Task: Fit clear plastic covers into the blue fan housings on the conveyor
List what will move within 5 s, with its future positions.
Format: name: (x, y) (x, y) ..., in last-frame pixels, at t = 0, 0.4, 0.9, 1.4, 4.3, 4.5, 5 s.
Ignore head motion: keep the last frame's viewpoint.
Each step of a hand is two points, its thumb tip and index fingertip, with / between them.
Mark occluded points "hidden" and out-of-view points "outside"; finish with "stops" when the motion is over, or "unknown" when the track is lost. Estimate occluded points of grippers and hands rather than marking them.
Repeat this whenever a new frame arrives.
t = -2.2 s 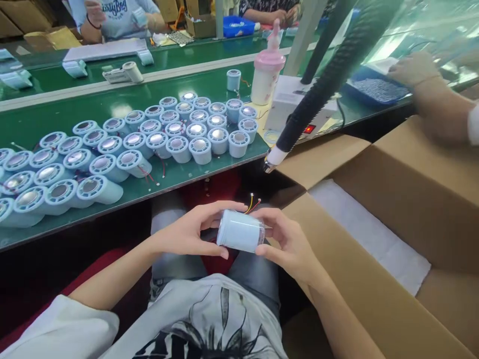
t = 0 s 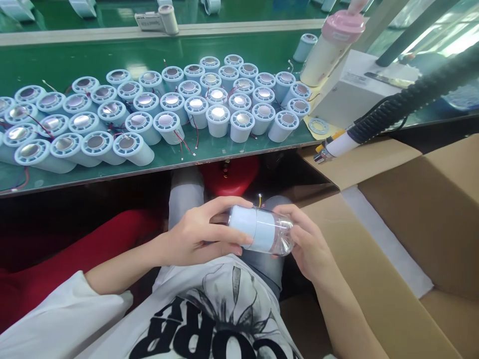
light blue fan housing: (251, 228) (248, 228) (249, 231) (248, 238) hidden hidden hidden
clear plastic cover: (274, 234) (269, 232) (260, 234) (254, 239) hidden hidden hidden
light blue fan housing: (169, 127) (169, 127) (169, 127) (169, 127) (170, 134) (169, 138) (235, 201)
clear plastic cover: hidden hidden hidden hidden (321, 195) (274, 204) (268, 209)
left hand: (237, 251)/(250, 248) (238, 260)/(248, 224) (234, 262)/(251, 223) (234, 262)/(257, 217) (157, 140)/(176, 134) (181, 145)/(185, 125) (245, 177)/(245, 192)
right hand: (287, 224)/(273, 216) (285, 223)/(270, 216) (277, 221)/(264, 219) (267, 212)/(251, 232) (331, 191)/(301, 196) (280, 203)/(265, 192) (274, 218)/(273, 222)

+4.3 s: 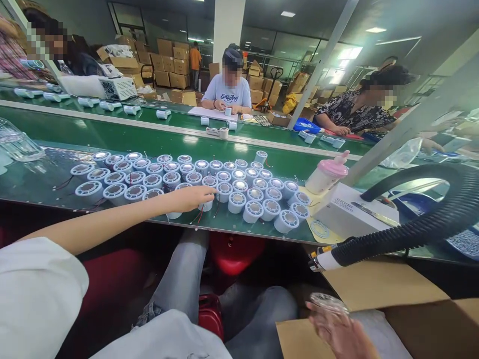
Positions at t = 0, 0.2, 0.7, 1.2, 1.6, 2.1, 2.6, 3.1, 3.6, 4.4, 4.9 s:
light blue fan housing: (206, 201) (206, 206) (243, 279) (250, 292) (259, 285) (268, 289) (269, 300) (271, 306) (271, 308) (278, 294) (317, 272)
clear plastic cover: (329, 311) (275, 300) (269, 304) (275, 283) (272, 295) (272, 295) (273, 305) (276, 312) (275, 313) (281, 301) (305, 273)
left hand: (196, 203)/(210, 202) (211, 214)/(219, 201) (253, 259)/(249, 274) (263, 288)/(261, 293) (258, 315)/(271, 277) (263, 303)/(276, 273) (256, 328)/(281, 281) (256, 331)/(282, 286) (253, 331)/(281, 287) (263, 315)/(285, 271) (299, 276)/(316, 256)
right hand: (338, 310)/(308, 303) (281, 301)/(269, 282) (273, 319)/(271, 324) (274, 297)/(265, 283) (280, 287)/(280, 304) (273, 323)/(274, 288) (276, 336)/(283, 296) (285, 329)/(284, 297) (288, 304)/(281, 307) (291, 283)/(271, 301) (317, 272)/(298, 269)

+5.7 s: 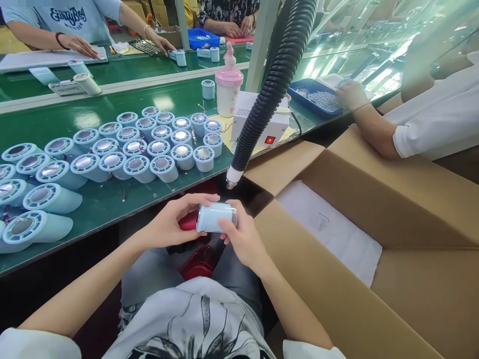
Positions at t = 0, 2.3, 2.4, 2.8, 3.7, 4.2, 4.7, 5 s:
light blue fan housing: (216, 217) hidden (215, 220) (206, 226) (204, 245) (201, 249) (201, 253) (201, 253)
clear plastic cover: (322, 220) (322, 220) (325, 219) (319, 217) (220, 242) (220, 244) (221, 248) (221, 248)
right hand: (218, 216)/(222, 208) (345, 218)/(349, 217) (324, 210)/(327, 208) (304, 220)/(300, 206) (217, 227)/(218, 240) (216, 264)/(212, 237) (214, 260)/(212, 236) (213, 250)/(215, 235)

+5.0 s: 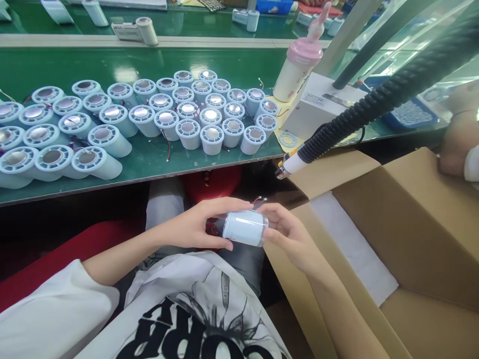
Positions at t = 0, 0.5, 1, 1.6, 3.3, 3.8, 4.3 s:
light blue fan housing: (144, 120) (144, 120) (144, 120) (144, 120) hidden (134, 130) (139, 165)
left hand: (231, 250)/(254, 207) (232, 252)/(254, 209) (230, 256)/(255, 214) (234, 248)/(246, 205) (157, 116)/(158, 107) (137, 136)/(134, 122) (153, 167)/(140, 156)
right hand: (260, 228)/(257, 215) (263, 214)/(257, 220) (259, 207)/(252, 235) (252, 253)/(250, 215) unknown

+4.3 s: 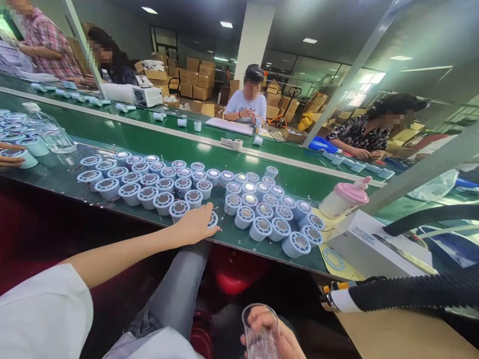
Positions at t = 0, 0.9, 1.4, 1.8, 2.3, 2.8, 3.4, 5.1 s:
light blue fan housing: (210, 221) (233, 269) (251, 306) (257, 316) (260, 321) (262, 331) (263, 335) (153, 167)
clear plastic cover: (260, 332) (262, 321) (272, 328) (274, 327) (270, 329) (271, 336) (275, 344) outside
right hand: (276, 342)/(252, 332) (259, 338)/(250, 307) (266, 324)/(265, 336) (282, 321)/(286, 345) outside/(273, 320) outside/(281, 323) (288, 349)/(281, 329) outside

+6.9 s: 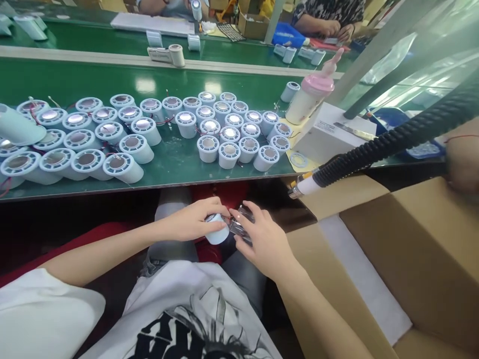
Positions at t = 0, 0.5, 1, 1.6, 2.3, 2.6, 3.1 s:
clear plastic cover: (242, 222) (248, 219) (245, 222) (241, 234) (247, 242) (247, 244) (247, 246)
light blue fan housing: (216, 229) (219, 221) (221, 228) (233, 231) (240, 239) (241, 242) (240, 244)
left hand: (225, 224)/(229, 225) (227, 215)/(231, 214) (230, 230)/(235, 223) (232, 252)/(245, 216) (236, 265)/(254, 220) (232, 267)/(251, 223) (228, 268)/(250, 223)
right hand: (241, 235)/(231, 213) (243, 229)/(239, 218) (239, 235)/(240, 234) (251, 226)/(258, 238) (249, 264)/(254, 234) (250, 266)/(256, 233) (255, 253)/(254, 231)

